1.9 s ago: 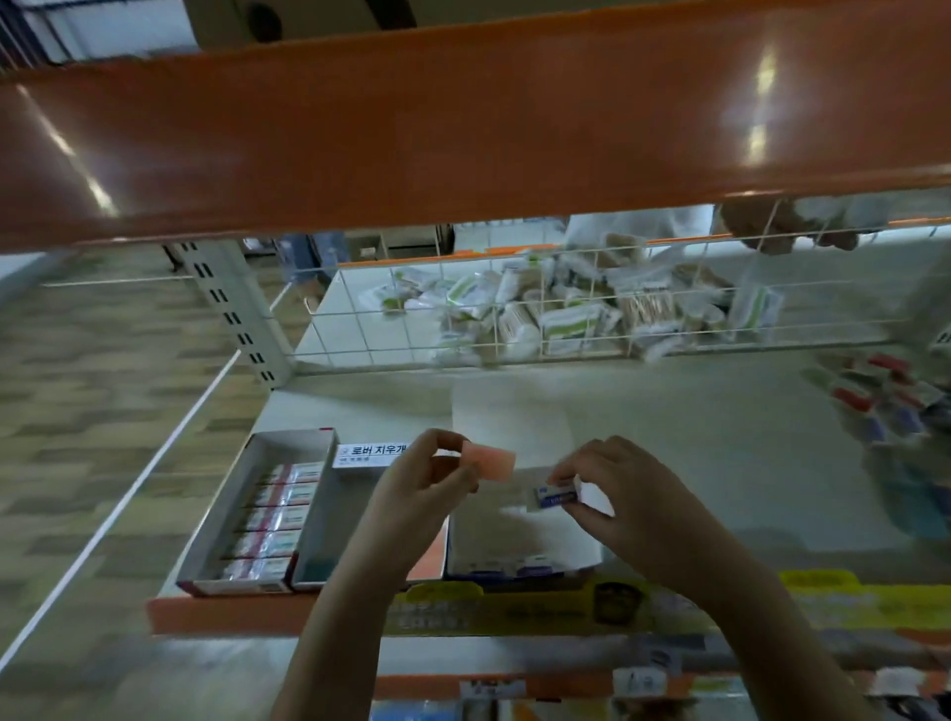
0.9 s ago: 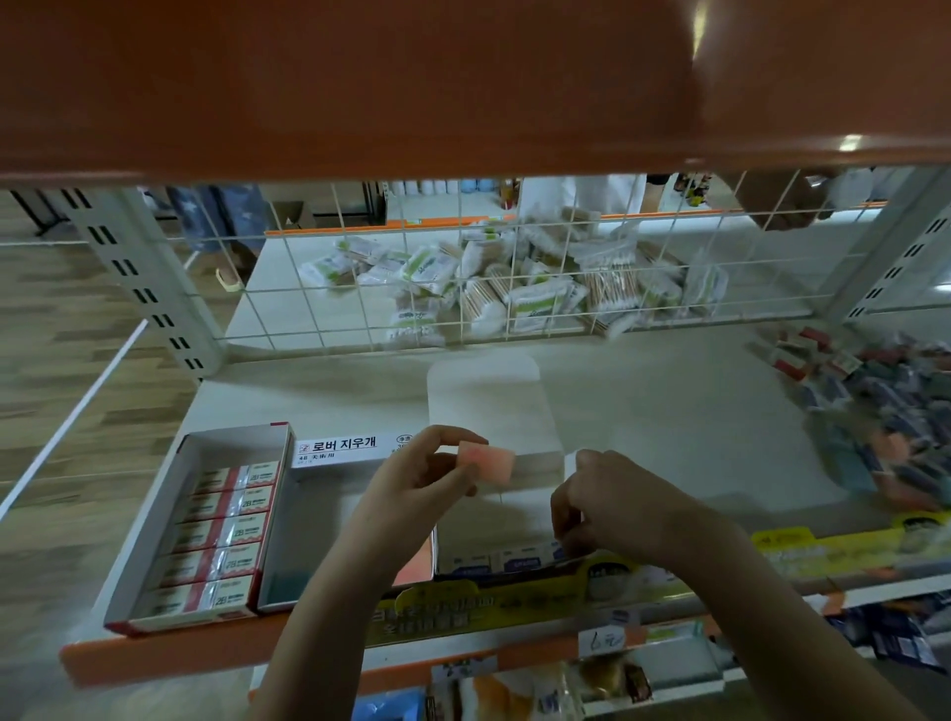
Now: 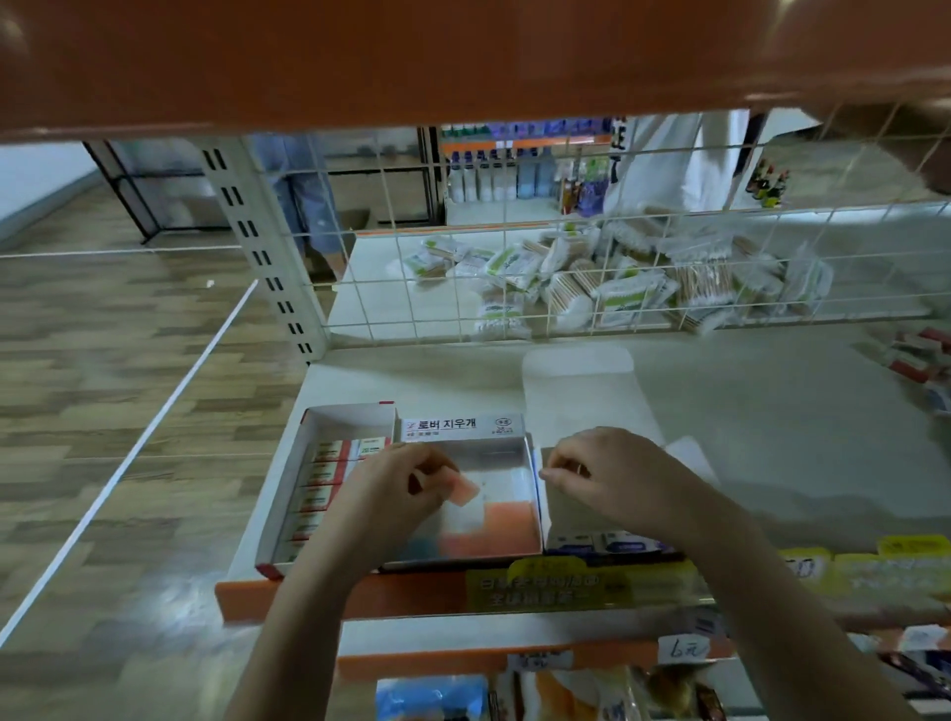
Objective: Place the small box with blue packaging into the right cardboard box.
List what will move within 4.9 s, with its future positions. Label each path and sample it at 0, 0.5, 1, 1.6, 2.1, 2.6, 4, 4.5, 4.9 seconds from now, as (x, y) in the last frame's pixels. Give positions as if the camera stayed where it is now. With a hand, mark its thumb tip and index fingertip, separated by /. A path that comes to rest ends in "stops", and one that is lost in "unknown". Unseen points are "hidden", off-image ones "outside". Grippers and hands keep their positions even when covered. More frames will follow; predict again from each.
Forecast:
pink eraser: (459, 488) (460, 515) stops
small blue-and-white box: hidden hidden hidden hidden hidden hidden (839, 391) (592, 438) (550, 460)
small blue-and-white box: hidden hidden hidden hidden hidden hidden (906, 391) (637, 440) (577, 517)
left hand: (453, 470)/(462, 464) (464, 485)/(461, 475) (470, 490)/(464, 488) (751, 386)/(735, 349) outside outside (800, 386)/(794, 372) (563, 435)/(569, 425) (532, 456)/(535, 439)
right hand: (535, 463)/(546, 474) (523, 465)/(542, 482) (532, 467)/(549, 486) (744, 405)/(737, 371) outside outside (891, 410)/(913, 381) (641, 449)/(640, 430) (578, 514)/(565, 492)

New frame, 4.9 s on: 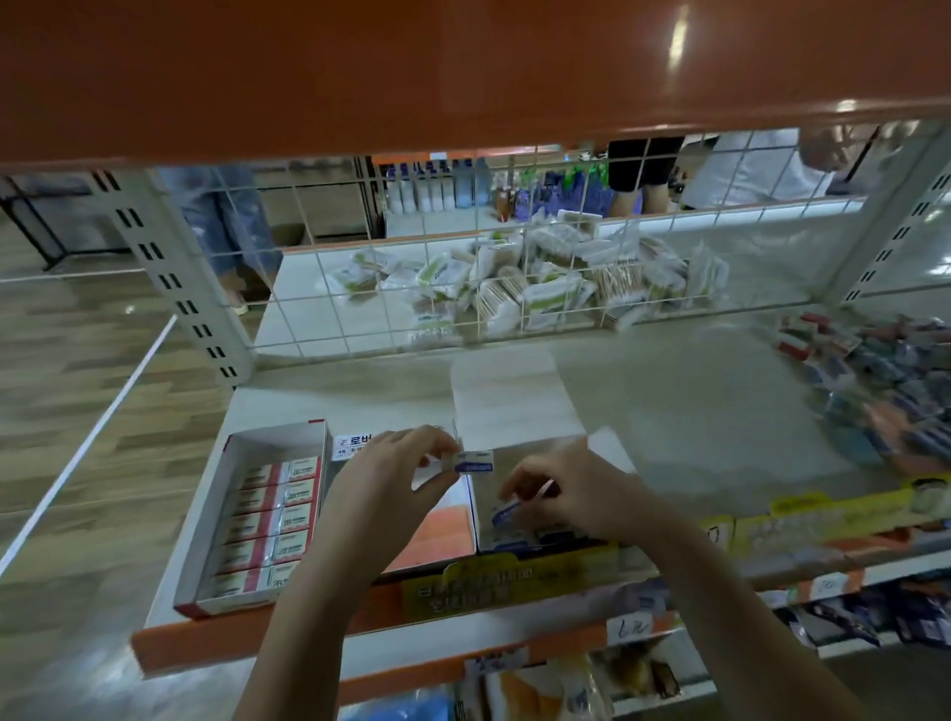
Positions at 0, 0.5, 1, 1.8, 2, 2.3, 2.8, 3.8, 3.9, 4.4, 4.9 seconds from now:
small blue-and-white box: (473, 462) (492, 457) (559, 487) (552, 520) stops
small blue-and-white box: hidden hidden hidden hidden hidden hidden hidden hidden hidden (920, 359) (724, 342)
small blue-and-white box: hidden hidden hidden hidden hidden hidden hidden hidden hidden outside (760, 362)
left hand: (458, 460)/(461, 443) (481, 453)/(480, 435) (556, 465)/(558, 453) (564, 480)/(572, 473) (560, 482)/(574, 483) (593, 424)/(599, 419) (866, 376)/(855, 362) (920, 379)/(928, 369) (929, 383)/(931, 376) (867, 346)/(876, 350) (678, 327)/(693, 333)
right hand: (508, 511)/(496, 492) (501, 510)/(489, 501) (597, 436)/(584, 417) (606, 443)/(601, 429) (607, 444)/(604, 430) (629, 429)/(624, 409) (878, 407)/(873, 378) outside outside outside (756, 376)/(762, 353)

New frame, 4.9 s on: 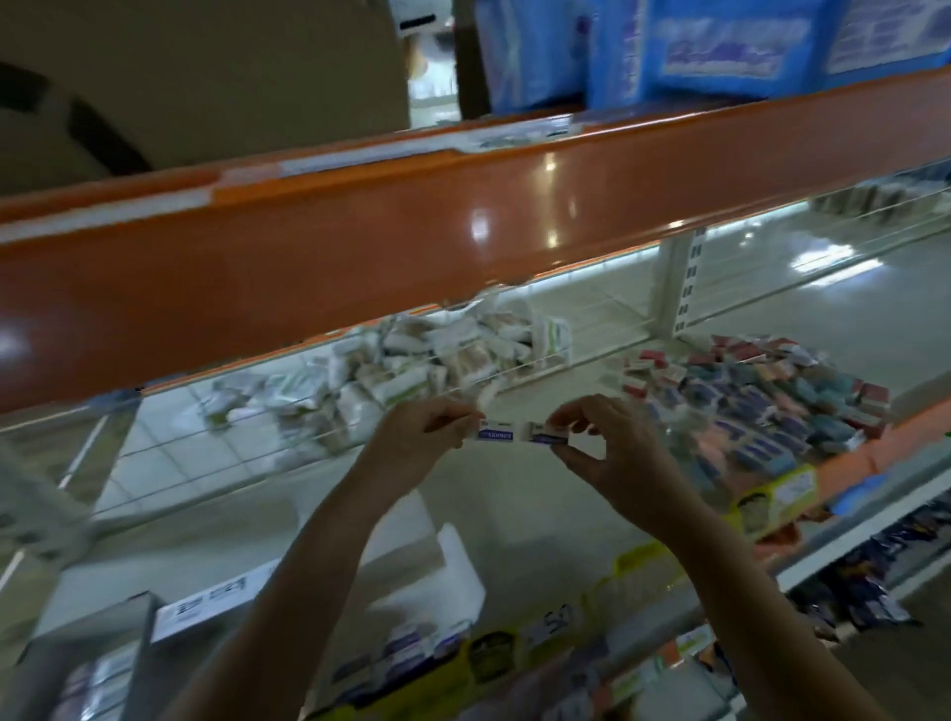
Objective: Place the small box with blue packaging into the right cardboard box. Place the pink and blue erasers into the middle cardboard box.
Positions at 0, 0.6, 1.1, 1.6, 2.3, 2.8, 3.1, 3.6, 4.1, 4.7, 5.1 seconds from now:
small blue-and-white box: (495, 431) (369, 539) (389, 573) (396, 584) (436, 600) stops
small blue-and-white box: (547, 436) (426, 587) (434, 612) (442, 622) stops
left hand: (475, 415)/(487, 419) (345, 527)/(354, 529) (366, 553)/(378, 554) (376, 557)/(385, 562) (415, 574)/(422, 575) (429, 567)/(431, 564) (488, 465)/(481, 462) (687, 436)/(669, 413) (730, 407)/(723, 397) (731, 398)/(727, 390) (734, 406)/(737, 396)
right hand: (551, 447)/(547, 426) (421, 579)/(414, 556) (424, 591)/(408, 578) (418, 586)/(415, 567) (462, 536)/(461, 533) (461, 532)/(463, 535) (510, 478)/(509, 463) (714, 446)/(708, 418) (773, 405)/(771, 376) (766, 396)/(773, 373) (794, 406)/(783, 369)

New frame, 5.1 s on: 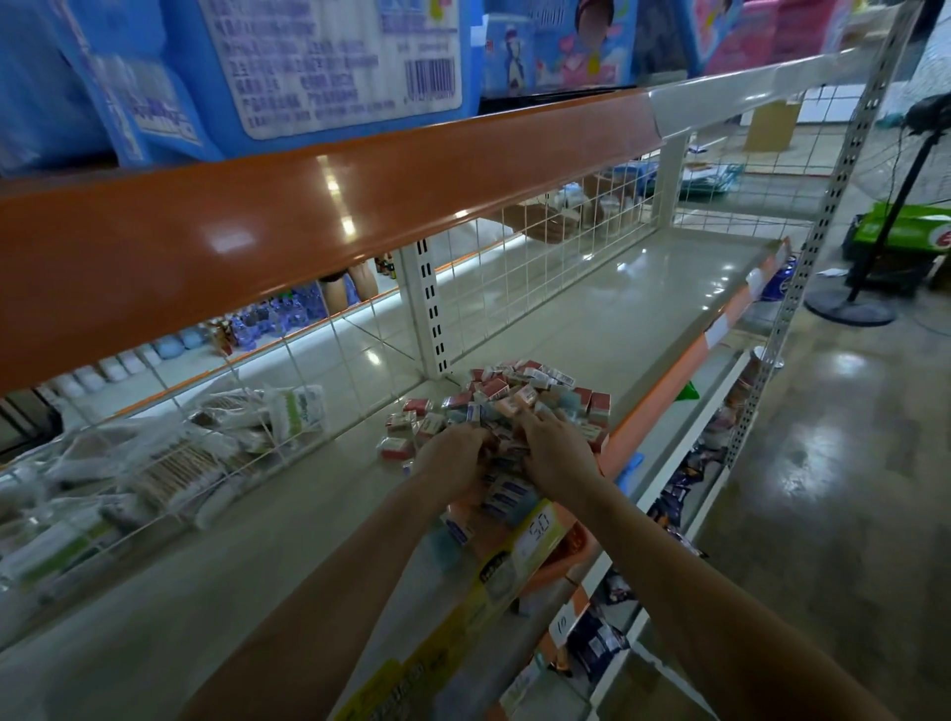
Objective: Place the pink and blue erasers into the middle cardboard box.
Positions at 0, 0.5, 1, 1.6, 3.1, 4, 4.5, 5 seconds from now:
small blue-and-white box: hidden (438, 474) (52, 691) outside outside hidden hidden hidden
small blue-and-white box: hidden (474, 455) (132, 607) outside outside hidden hidden hidden
left hand: (485, 449)/(490, 435) (427, 463)/(430, 452) (99, 651)/(107, 631) outside outside (264, 563)/(257, 528) (422, 520)/(424, 488) (428, 503)/(411, 472)
right hand: (529, 441)/(518, 403) (469, 466)/(471, 441) (194, 595)/(183, 566) outside outside (297, 546)/(297, 497) (491, 505)/(506, 492) (489, 503)/(492, 492)

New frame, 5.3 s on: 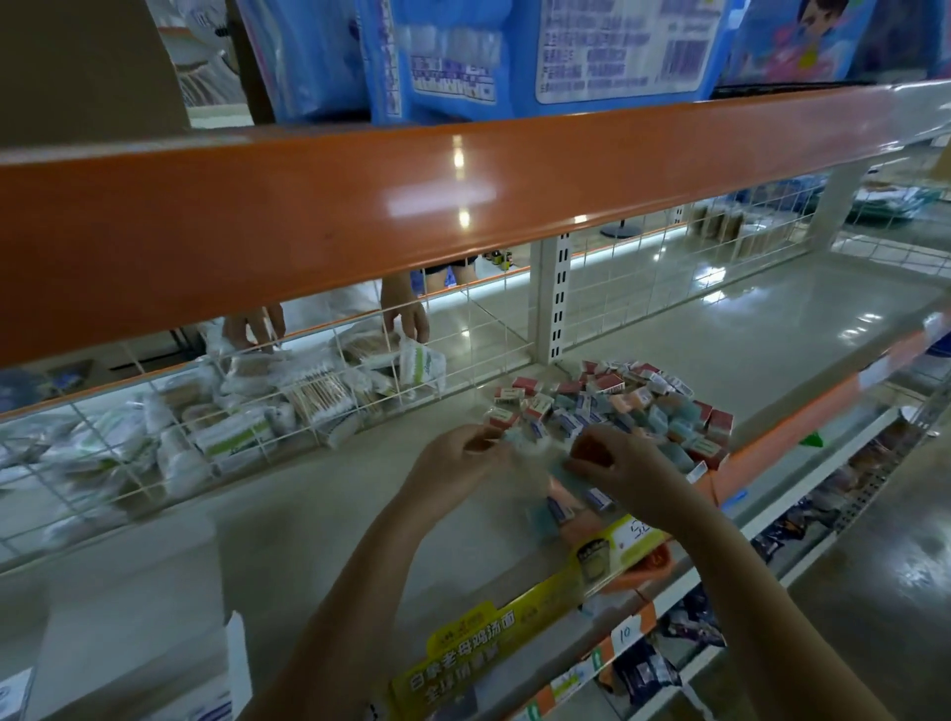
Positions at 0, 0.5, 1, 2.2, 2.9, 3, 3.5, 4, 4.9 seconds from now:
light blue eraser: (516, 440) (361, 496) (47, 621) outside outside outside outside outside hidden
light blue eraser: (572, 462) (431, 491) (187, 581) outside outside outside outside outside hidden
left hand: (510, 439)/(505, 429) (339, 485)/(375, 476) (44, 615)/(85, 586) outside outside outside outside outside (185, 579)/(211, 511)
right hand: (561, 463)/(569, 459) (432, 478)/(424, 468) (196, 564)/(164, 553) outside outside outside outside outside (249, 543)/(254, 493)

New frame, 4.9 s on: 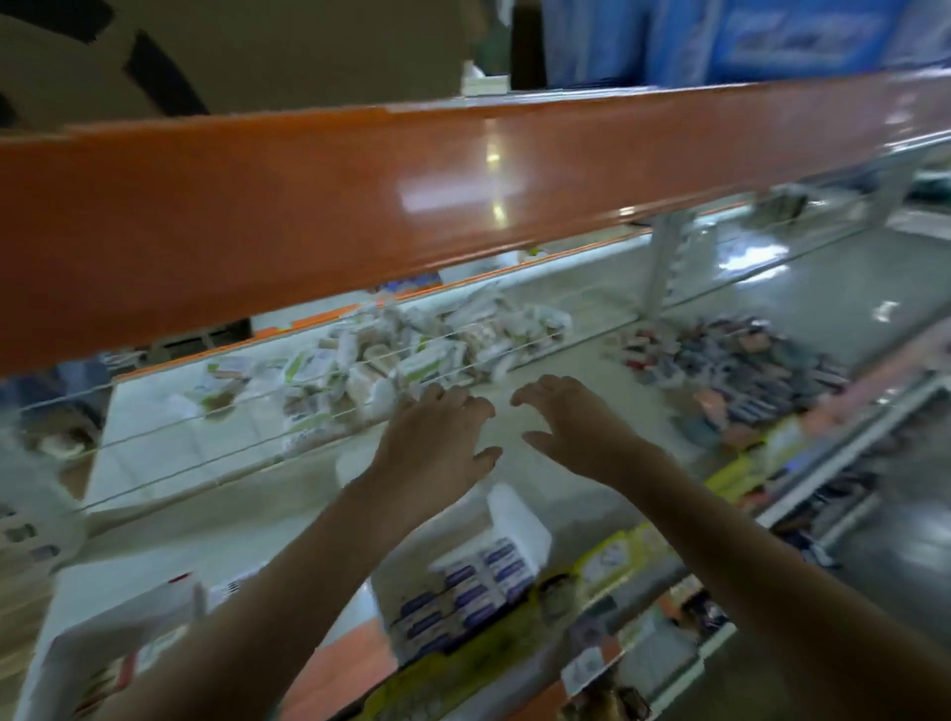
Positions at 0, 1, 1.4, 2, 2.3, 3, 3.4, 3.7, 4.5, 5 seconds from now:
light blue eraser: (692, 430) (712, 422) (747, 414) (776, 380) (789, 379) (678, 424) (501, 507) (326, 571) (169, 653) (178, 658)
pink eraser: hidden hidden (743, 428) (774, 393) (780, 385) (666, 416) (521, 470) (398, 524) (300, 636) (303, 640)
left hand: (507, 437)/(499, 396) (697, 440)/(674, 427) (736, 429)/(705, 417) (735, 396)/(726, 376) (744, 400)/(740, 381) (616, 447)/(619, 438) (455, 524)/(452, 527) (319, 569)/(292, 584) (189, 637)/(169, 650) (189, 644)/(181, 648)
right hand: (518, 425)/(507, 391) (734, 426)/(748, 424) (737, 425)/(744, 421) (776, 396)/(769, 384) (790, 408)/(772, 377) (671, 438)/(667, 404) (528, 488)/(519, 456) (402, 539)/(380, 514) (290, 625)/(275, 610) (290, 628)/(266, 620)

